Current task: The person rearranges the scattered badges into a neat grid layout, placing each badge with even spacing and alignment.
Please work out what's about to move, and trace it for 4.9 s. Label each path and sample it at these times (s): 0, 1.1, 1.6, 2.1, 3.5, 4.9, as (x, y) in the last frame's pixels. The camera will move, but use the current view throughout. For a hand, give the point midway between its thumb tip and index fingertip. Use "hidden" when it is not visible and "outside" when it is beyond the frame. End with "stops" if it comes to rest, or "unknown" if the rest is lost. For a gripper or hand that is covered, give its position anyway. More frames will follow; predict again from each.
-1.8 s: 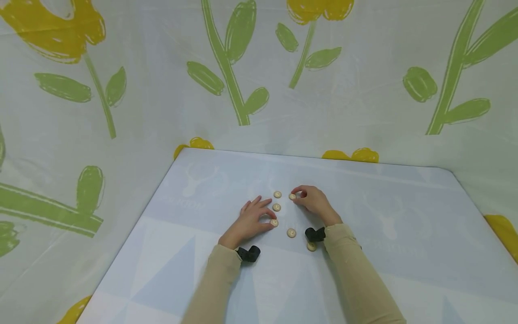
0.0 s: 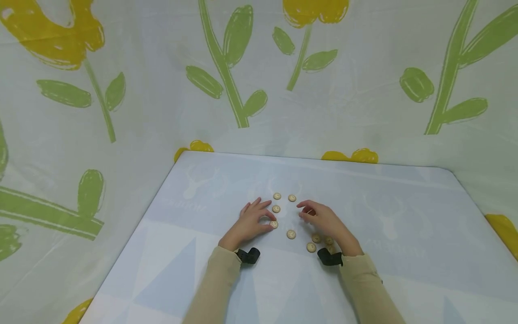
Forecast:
round wooden badge: (291, 234) (291, 234) (291, 235) (291, 235) (294, 232) (299, 225)
right hand: (297, 213) (290, 233) (290, 236) (289, 236) (290, 234) (296, 228)

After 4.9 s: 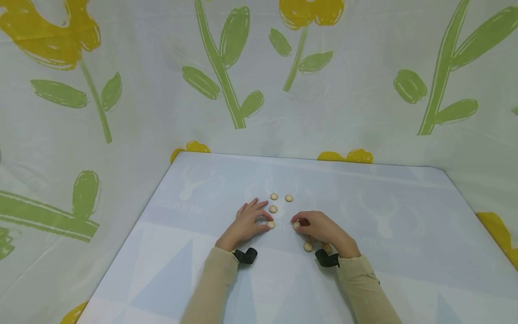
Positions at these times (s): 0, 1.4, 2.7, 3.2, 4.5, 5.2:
round wooden badge: (296, 225) (291, 217) (288, 212) stops
right hand: (293, 228) (289, 218) (286, 213) stops

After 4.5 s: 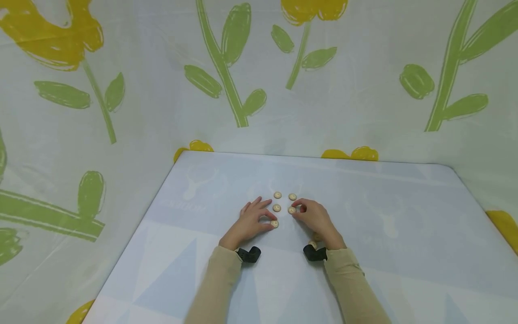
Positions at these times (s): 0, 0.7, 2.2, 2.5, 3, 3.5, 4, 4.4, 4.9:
right hand: (291, 211) (292, 211) (293, 211) (295, 214) (306, 222) (314, 231) (314, 240) stops

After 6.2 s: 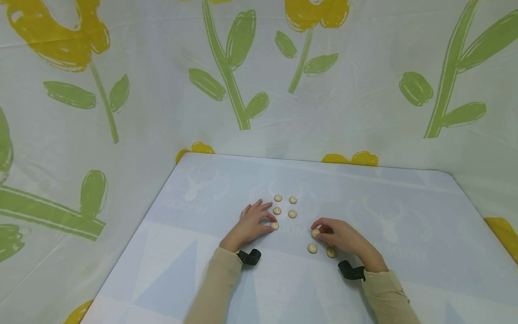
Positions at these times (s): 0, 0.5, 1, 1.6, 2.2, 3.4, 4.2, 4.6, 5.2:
round wooden badge: (316, 233) (314, 231) (310, 232) (307, 232) (305, 233) (299, 230) (297, 228) (296, 228) (293, 229)
right hand: (313, 235) (312, 234) (309, 234) (306, 235) (303, 235) (298, 232) (295, 230) (294, 231) (291, 231)

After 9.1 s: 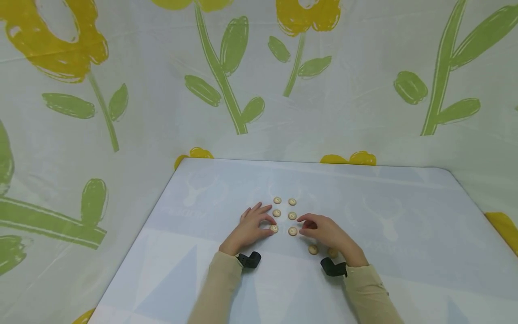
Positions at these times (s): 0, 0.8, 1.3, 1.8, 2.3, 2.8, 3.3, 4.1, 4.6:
right hand: (297, 229) (308, 228) (314, 234) (316, 241) (314, 248) (315, 252) (313, 254) (308, 252) (309, 248)

